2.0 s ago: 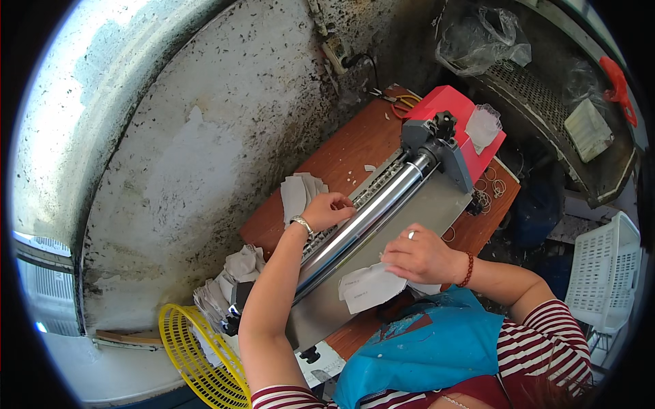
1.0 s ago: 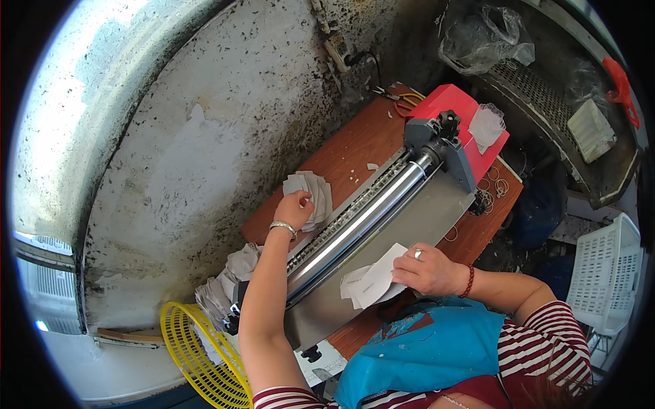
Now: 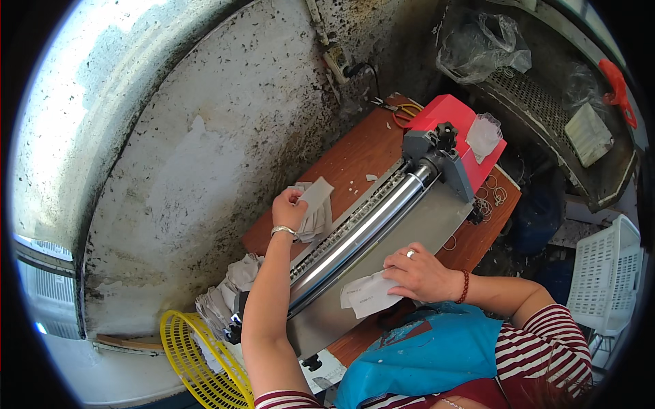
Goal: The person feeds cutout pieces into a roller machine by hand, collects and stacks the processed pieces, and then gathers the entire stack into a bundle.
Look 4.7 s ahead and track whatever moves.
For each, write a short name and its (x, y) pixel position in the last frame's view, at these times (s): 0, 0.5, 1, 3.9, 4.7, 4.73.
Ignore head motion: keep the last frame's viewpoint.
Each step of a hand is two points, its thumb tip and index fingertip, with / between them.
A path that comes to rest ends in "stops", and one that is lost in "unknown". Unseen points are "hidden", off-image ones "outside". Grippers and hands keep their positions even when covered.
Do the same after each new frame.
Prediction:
white cutout piece: (316, 194) (297, 202) hidden hidden hidden hidden
white cutout piece: (375, 293) (409, 261) (360, 212) hidden hidden hidden
small stack of white cutouts: hidden (425, 287) (425, 287) (421, 284) (367, 299) (367, 299)
left hand: (303, 202)/(300, 194) (303, 223)/(301, 214) (351, 208)/(351, 204) (312, 226)/(312, 212) (314, 220)/(314, 208) (316, 220)/(315, 208)
right hand: (393, 291)/(392, 280) (420, 254)/(418, 246) (397, 264)/(401, 253) (431, 292)/(431, 281) (384, 286)/(381, 277) (384, 286)/(381, 278)

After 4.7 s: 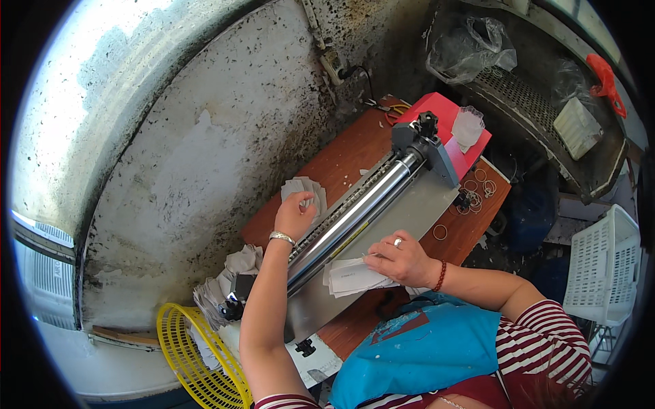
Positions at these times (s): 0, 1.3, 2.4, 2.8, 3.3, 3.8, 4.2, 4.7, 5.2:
white cutout piece: hidden (365, 274) (384, 238) (341, 198) (294, 194) hidden hidden hidden hidden
white cutout piece: hidden hidden (365, 276) (363, 278) (372, 264) (378, 240) (377, 229) (288, 180) hidden
white cutout piece: hidden hidden hidden hidden hidden hidden hidden (362, 275) (390, 236)
left hand: (312, 208)/(311, 197) (344, 207)/(345, 203) (342, 206)/(342, 206) (321, 196)/(321, 190) (300, 215)/(297, 206) (344, 213)/(344, 210) (340, 217)/(343, 211) (286, 192)/(286, 184) (335, 204)/(334, 203)
right hand: (376, 268)/(372, 260) (395, 221)/(393, 219) (404, 228)/(404, 230) (388, 272)/(386, 261) (398, 257)/(398, 252) (398, 230)/(396, 226) (389, 231)/(388, 227) (386, 270)/(383, 263) (406, 226)/(409, 227)

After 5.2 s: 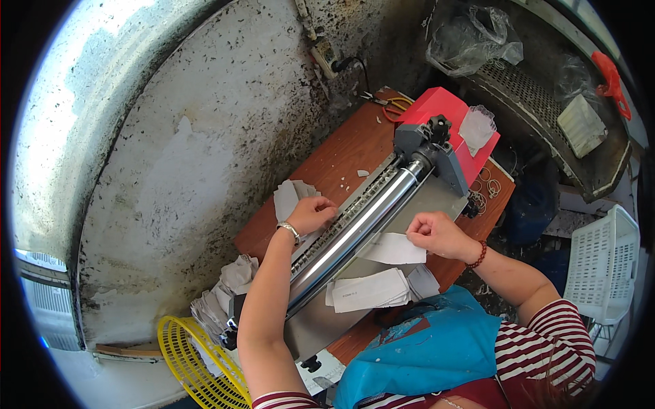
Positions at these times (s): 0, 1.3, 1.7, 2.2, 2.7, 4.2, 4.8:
white cutout piece: (368, 289) (387, 235) (297, 181) (288, 195) hidden hidden hidden
white cutout piece: hidden (370, 290) (369, 292) (390, 275) (343, 221) hidden hidden
white cutout piece: hidden hidden hidden hidden hidden (311, 189) (288, 201)
white cutout piece: hidden hidden hidden hidden hidden (369, 294) (390, 243)
left hand: (333, 212)/(332, 210) (345, 218)/(345, 215) (283, 193)/(281, 185) (305, 215)/(304, 208) (340, 217)/(341, 212) (295, 195)/(295, 188) (337, 212)/(336, 205)
right hand: (412, 238)/(414, 238) (403, 242)/(403, 233) (392, 284)/(390, 273) (411, 270)/(416, 270) (393, 272)/(397, 264) (390, 283)/(391, 276) (410, 235)/(412, 236)

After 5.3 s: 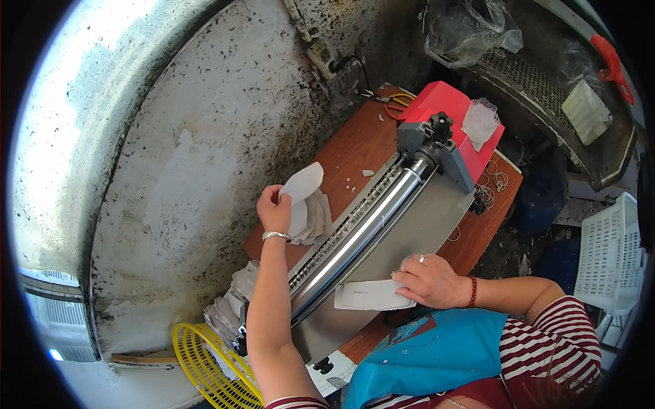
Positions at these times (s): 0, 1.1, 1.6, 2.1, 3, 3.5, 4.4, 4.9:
white cutout piece: hidden (391, 285) (401, 255) (399, 246) (291, 197) (291, 204) hidden hidden
white cutout piece: hidden hidden (382, 286) (382, 286) (398, 273) (386, 263) (291, 199) (292, 199)
left hand: (287, 195)/(286, 190) (313, 216)/(311, 209) (355, 217)/(355, 211) (355, 219)/(355, 212) (301, 224)/(299, 218) (350, 227)/(347, 219) (295, 225)/(293, 215) (303, 224)/(299, 214)
right hand: (402, 292)/(399, 280) (412, 276)/(413, 270) (418, 232)/(415, 228) (417, 259)/(414, 249) (419, 264)/(422, 261) (405, 255)/(406, 247) (392, 290)/(393, 286) (397, 287)/(394, 285)

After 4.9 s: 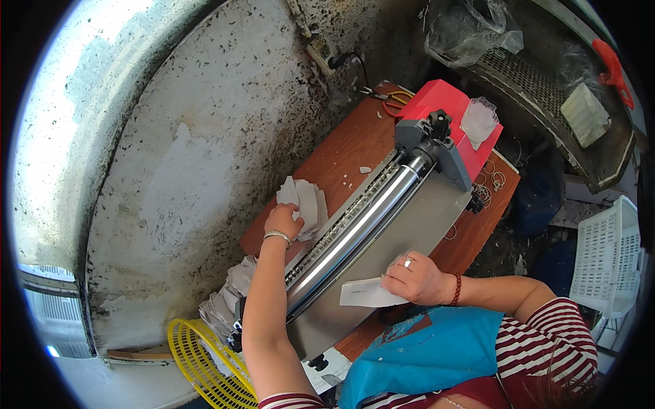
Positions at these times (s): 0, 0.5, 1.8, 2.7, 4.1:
white cutout piece: (374, 292) (395, 267) (305, 181) hidden hidden
white cutout piece: hidden (378, 293) (393, 262) (360, 206) hidden
white cutout piece: hidden hidden (379, 292) (379, 292) (302, 182)
thick stack of white cutouts: (433, 284) (433, 284) (433, 284) (433, 284) (420, 282)
left hand: (299, 220)/(296, 210) (335, 211)/(336, 204) (292, 189)/(291, 182) (351, 206)/(348, 201) (292, 198)/(290, 191)
right hand: (393, 285)/(390, 282) (409, 257)/(412, 258) (420, 276)/(413, 261) (405, 261)/(399, 250) (425, 288)/(420, 275)

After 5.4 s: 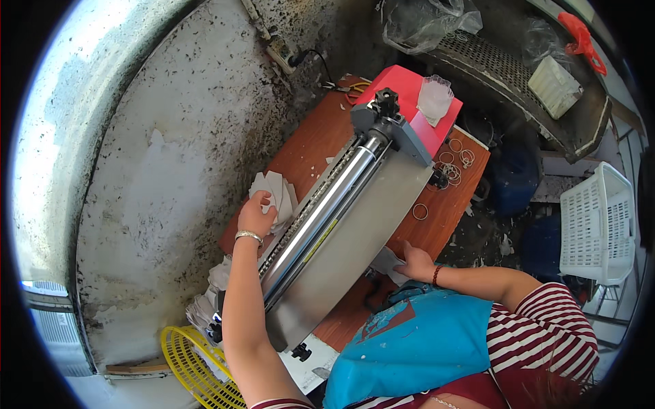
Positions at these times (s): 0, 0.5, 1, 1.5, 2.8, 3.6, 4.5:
thick stack of white cutouts: (390, 265) (399, 258) (384, 264) (383, 265) (337, 281) (337, 276) (339, 276)
white cutout piece: hidden hidden hidden hidden hidden (338, 272) (359, 234)
left hand: (273, 209)/(268, 197) (274, 216)/(269, 200) (277, 220)/(273, 204) (281, 220)/(277, 204) (273, 236)/(270, 220) (279, 224)/(277, 209) (310, 206)/(309, 200)
right hand: (398, 269)/(399, 252) (411, 259)/(410, 246) (400, 270)/(395, 258) (397, 273)/(396, 261) (348, 270)/(333, 267) (358, 270)/(351, 258) (362, 223)/(365, 217)

